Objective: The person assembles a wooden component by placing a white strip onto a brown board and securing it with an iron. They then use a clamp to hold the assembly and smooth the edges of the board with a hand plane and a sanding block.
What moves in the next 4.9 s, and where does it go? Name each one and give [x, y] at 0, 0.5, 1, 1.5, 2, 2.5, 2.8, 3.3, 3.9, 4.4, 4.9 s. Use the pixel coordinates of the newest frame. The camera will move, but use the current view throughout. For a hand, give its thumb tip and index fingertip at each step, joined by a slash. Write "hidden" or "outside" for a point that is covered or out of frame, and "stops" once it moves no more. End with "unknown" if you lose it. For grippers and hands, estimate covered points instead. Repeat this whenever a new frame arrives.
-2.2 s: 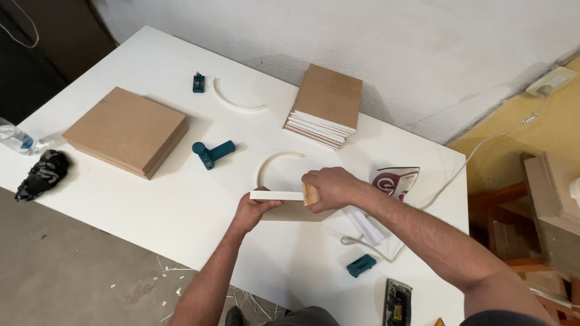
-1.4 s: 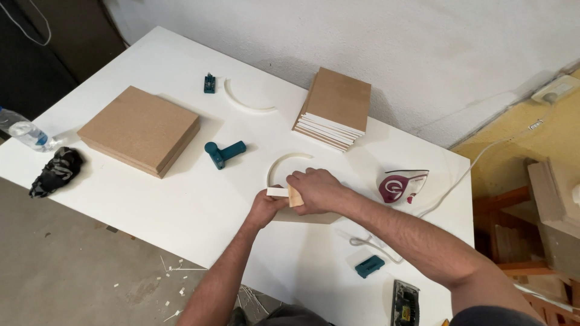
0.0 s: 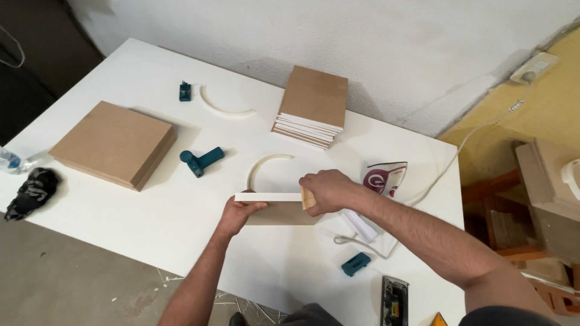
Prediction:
small wooden block: [307, 197] [245, 195] [284, 198] [374, 225] [400, 253] [422, 277] stops
teal T-shaped end cutter: [199, 160] [199, 160] [199, 160] [199, 160] [199, 160] [199, 160] [199, 160] [194, 162] [314, 171] [331, 181] [329, 193]
left hand: [269, 206]/[263, 200] [269, 207]/[265, 201] [270, 209]/[264, 203] [266, 206]/[261, 199] [265, 206]/[260, 199] [218, 207]/[214, 197] [206, 168]/[189, 172] [201, 175]/[185, 169] [308, 182]/[302, 178] [330, 192]/[316, 186] [321, 208]/[316, 195]
right hand: [311, 211]/[303, 186] [245, 214]/[243, 184] [287, 212]/[282, 187] [371, 232]/[376, 213] [404, 259]/[425, 256] [317, 216]/[327, 223] [315, 219]/[318, 220] [312, 220]/[312, 215] [313, 216]/[319, 223] [311, 212]/[320, 221] [311, 212]/[318, 216]

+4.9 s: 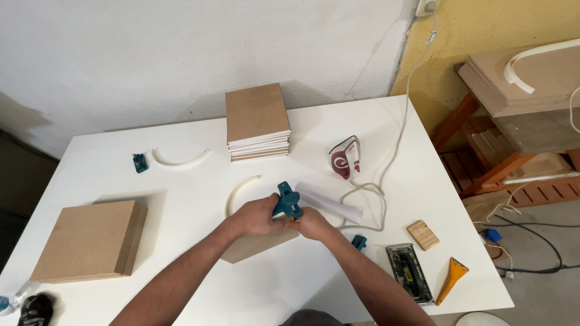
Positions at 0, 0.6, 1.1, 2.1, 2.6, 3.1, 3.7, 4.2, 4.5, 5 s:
teal T-shaped end cutter: [286, 203] [289, 207] [290, 208] [250, 200] [255, 202] [256, 201] [251, 194] [247, 193] [244, 195] [285, 162]
left hand: [283, 221]/[277, 210] [281, 222]/[275, 212] [287, 223]/[276, 211] [258, 202]/[247, 183] [260, 205]/[250, 183] [266, 201]/[251, 182] [267, 196]/[251, 183] [267, 196]/[250, 184] [260, 194]/[244, 186] [260, 231]/[258, 193]
right hand: [285, 225]/[295, 226] [301, 199]/[294, 214] [288, 233]/[288, 223] [268, 222]/[249, 203] [267, 224]/[254, 205] [275, 211]/[259, 204] [265, 255]/[262, 252] [241, 291]/[250, 284] [258, 205]/[250, 180] [283, 184]/[292, 164]

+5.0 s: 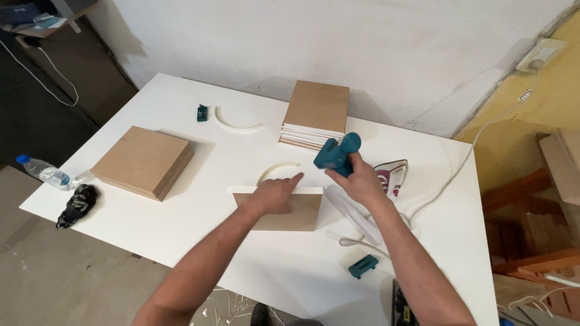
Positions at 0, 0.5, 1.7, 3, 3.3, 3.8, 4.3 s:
brown board with white edge strip: [277, 213] [277, 206] [268, 210] [267, 210] [267, 211] [268, 208] [262, 204]
teal T-shaped end cutter: [337, 154] [218, 214] [204, 184] [125, 204] [122, 210] [134, 269] [129, 245]
left hand: [289, 206]/[301, 173] [240, 208]/[238, 199] [240, 212]/[239, 207] [169, 225]/[147, 216] [170, 227]/[157, 225] [140, 280]/[144, 283] [144, 258]/[148, 261]
right hand: [328, 173]/[343, 159] [256, 228]/[256, 212] [249, 211]/[257, 198] [240, 199]/[255, 194] [238, 200]/[255, 195] [242, 197]/[258, 194] [241, 209]/[256, 194]

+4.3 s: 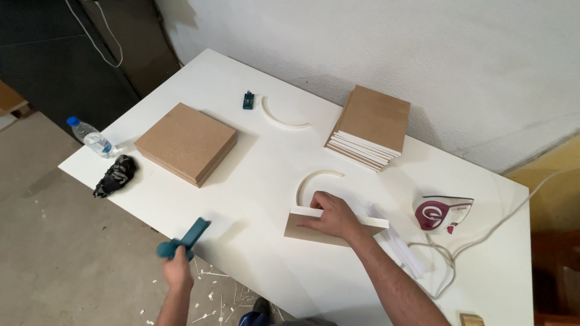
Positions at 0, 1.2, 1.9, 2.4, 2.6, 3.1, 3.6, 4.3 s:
brown board with white edge strip: [330, 227] [326, 293] [324, 307] [333, 301] [338, 302] [342, 304] stops
teal T-shaped end cutter: [182, 244] [266, 193] [266, 193] hidden hidden hidden hidden hidden
teal rectangular edge trimmer: hidden [406, 300] [406, 300] [410, 288] [412, 313] outside outside outside
left hand: [181, 249]/[182, 252] [295, 275]/[318, 279] [319, 325]/[344, 318] outside/[363, 323] outside/[367, 325] outside stops
right hand: [300, 224]/[318, 211] outside/[333, 318] outside [398, 285]/[416, 299] [402, 308]/[419, 324] outside outside outside

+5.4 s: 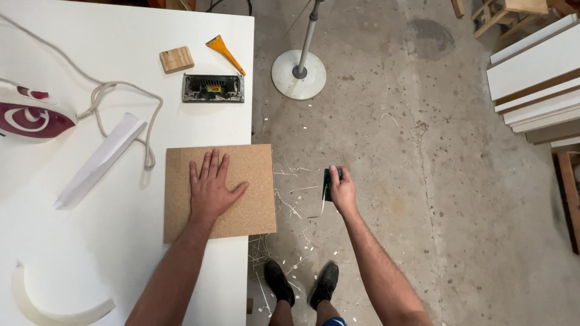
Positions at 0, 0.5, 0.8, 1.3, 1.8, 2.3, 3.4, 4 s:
teal rectangular edge trimmer: [331, 184] [340, 171] [338, 180] [327, 196] [282, 235] [278, 208] [341, 146] [345, 176]
right hand: [326, 170]/[332, 169] [328, 180]/[349, 161] [330, 184]/[343, 174] [321, 192]/[325, 189] [281, 229]/[283, 216] [274, 201]/[278, 190] [334, 147]/[340, 140] [338, 177]/[346, 163]

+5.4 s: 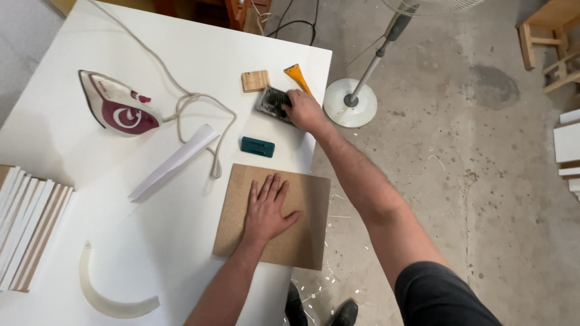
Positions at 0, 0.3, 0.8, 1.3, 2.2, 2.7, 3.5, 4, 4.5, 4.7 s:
black hand sander: [279, 107] [347, 176] [327, 258] [323, 261] [322, 258] [326, 230] [324, 266] [327, 222] [329, 170] [290, 125]
left hand: [301, 213]/[288, 182] [300, 208]/[287, 179] [308, 198]/[296, 170] [307, 196]/[295, 172] [303, 193]/[295, 171] stops
right hand: [286, 107]/[290, 96] [352, 173]/[354, 165] [336, 245]/[333, 242] [332, 246]/[329, 244] [328, 245]/[327, 242] [330, 225]/[332, 227] [330, 249]/[331, 246] [329, 217]/[331, 220] [329, 166]/[337, 167] [284, 116]/[293, 115]

